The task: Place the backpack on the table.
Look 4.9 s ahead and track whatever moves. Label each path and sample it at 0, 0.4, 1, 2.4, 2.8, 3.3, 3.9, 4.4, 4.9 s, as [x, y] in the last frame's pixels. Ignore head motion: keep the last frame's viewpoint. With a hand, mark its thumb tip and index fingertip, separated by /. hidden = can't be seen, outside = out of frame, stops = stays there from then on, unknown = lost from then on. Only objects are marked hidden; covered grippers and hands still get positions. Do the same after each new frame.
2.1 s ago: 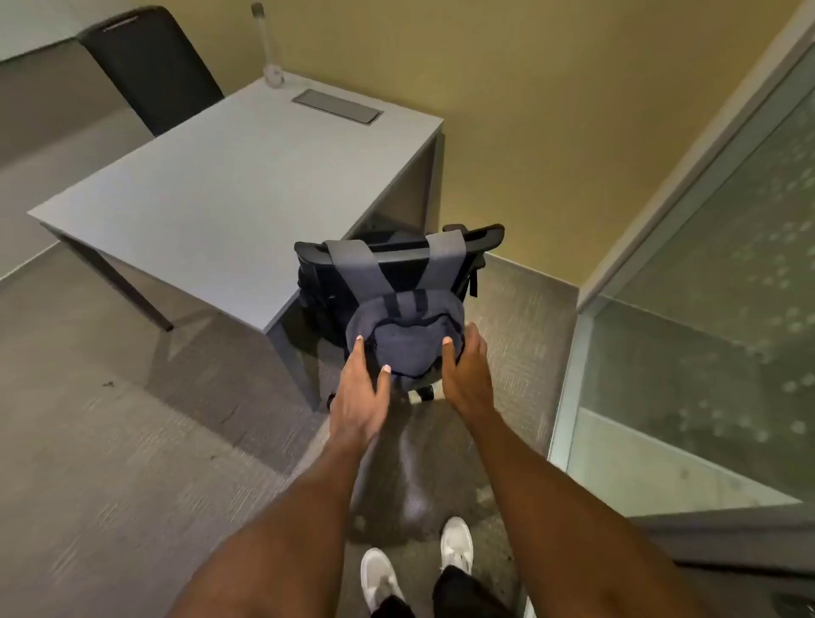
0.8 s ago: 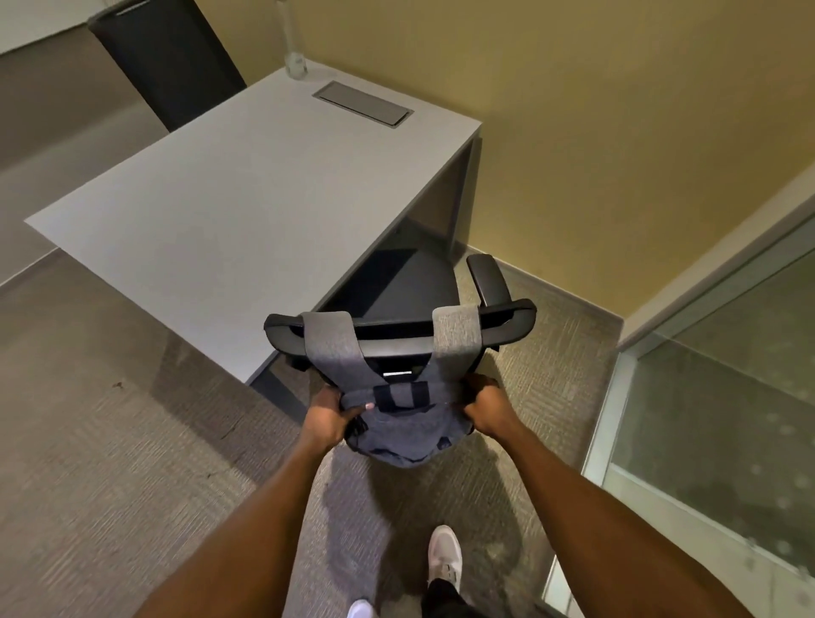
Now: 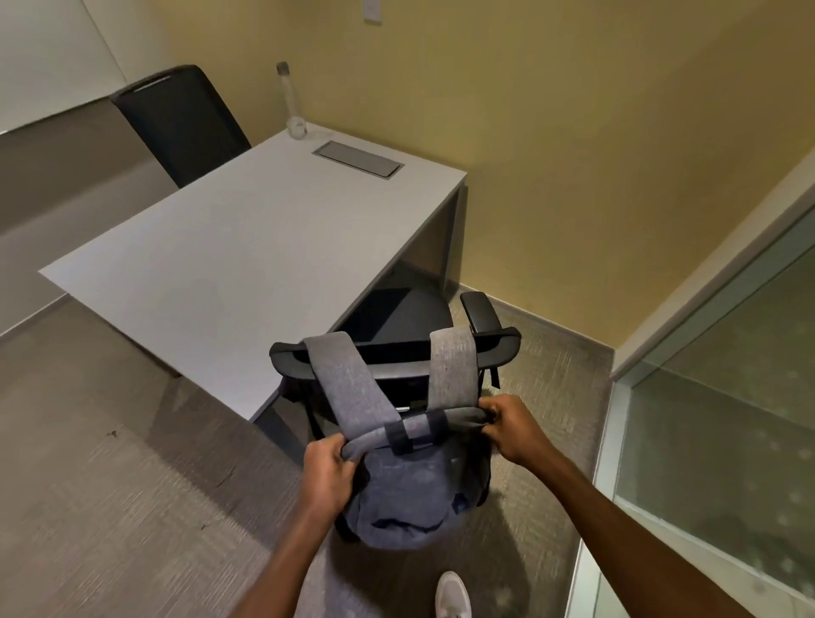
gray backpack: [411, 474] [403, 470] [417, 447] [369, 509] [361, 514] [336, 571] outside [528, 540] [685, 392]
left hand: [360, 450]/[358, 462] [362, 432]/[369, 438] [376, 410]/[384, 408] [355, 445]/[355, 459] [339, 454]/[330, 481] [309, 517]/[312, 539] [339, 562]/[341, 570] [518, 477]/[507, 504] [654, 327]/[648, 338]
right hand: [483, 430]/[482, 433] [464, 388]/[458, 385] [476, 318]/[472, 321] [374, 353]/[376, 340] [327, 354]/[325, 339] [282, 443]/[277, 444] [477, 572]/[470, 524] [623, 489]/[612, 458] [781, 340]/[759, 322]

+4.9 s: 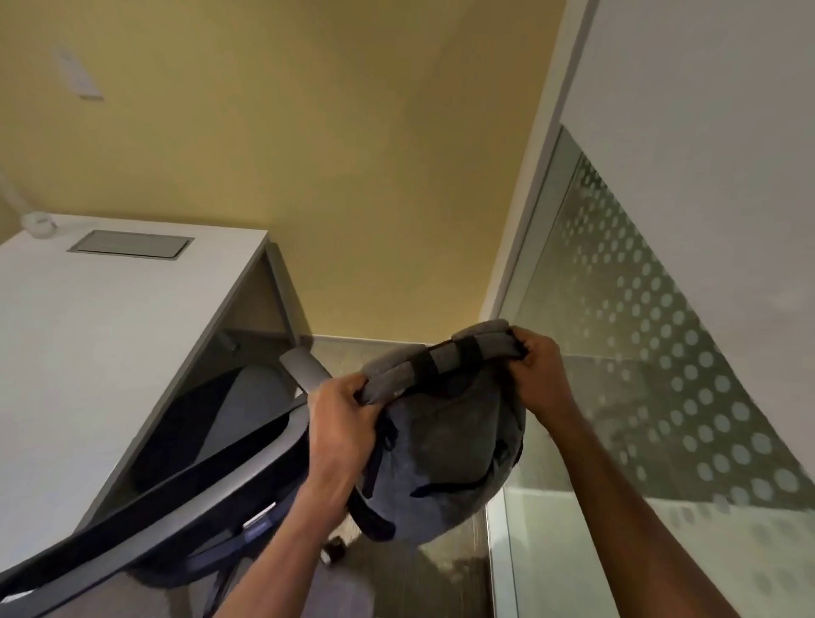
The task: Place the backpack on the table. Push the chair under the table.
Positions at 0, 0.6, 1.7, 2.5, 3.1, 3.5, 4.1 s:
gray backpack: [439, 440] [391, 269] [204, 194] [195, 193] [203, 193] [205, 184] [201, 191]
left hand: [391, 387]/[388, 401] [351, 199]/[344, 206] [129, 122]/[141, 126] [190, 203]/[180, 211] [226, 198]/[201, 198] [224, 190]/[196, 193] [293, 240]/[269, 238]
right hand: [503, 354]/[487, 341] [438, 186]/[426, 181] [222, 129]/[217, 126] [202, 127]/[207, 126] [229, 130]/[227, 127] [233, 134]/[231, 122] [314, 190]/[322, 175]

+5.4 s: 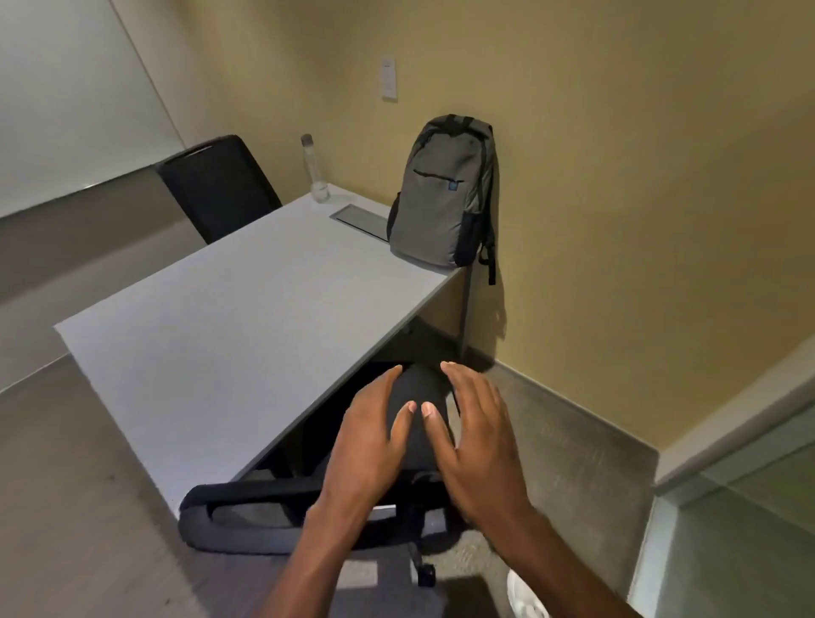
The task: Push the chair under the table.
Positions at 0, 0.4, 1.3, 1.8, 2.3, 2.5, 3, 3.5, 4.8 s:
black office chair: [388, 491] [388, 491] [361, 471] [374, 448] [396, 412] [411, 377] [413, 357] [404, 351] [396, 356]
left hand: [411, 401]/[399, 364] [267, 478]/[267, 452] [292, 497]/[291, 504] [353, 468]/[345, 478] [395, 413]/[384, 438] [417, 366]/[408, 390] [402, 339]/[396, 368] [380, 317]/[372, 342] [360, 327]/[337, 334]
right hand: [432, 402]/[443, 365] [301, 491]/[326, 444] [346, 490]/[370, 488] [403, 450]/[410, 444] [428, 395]/[432, 389] [446, 347]/[445, 346] [428, 324]/[429, 323] [406, 301]/[409, 303] [390, 303]/[384, 294]

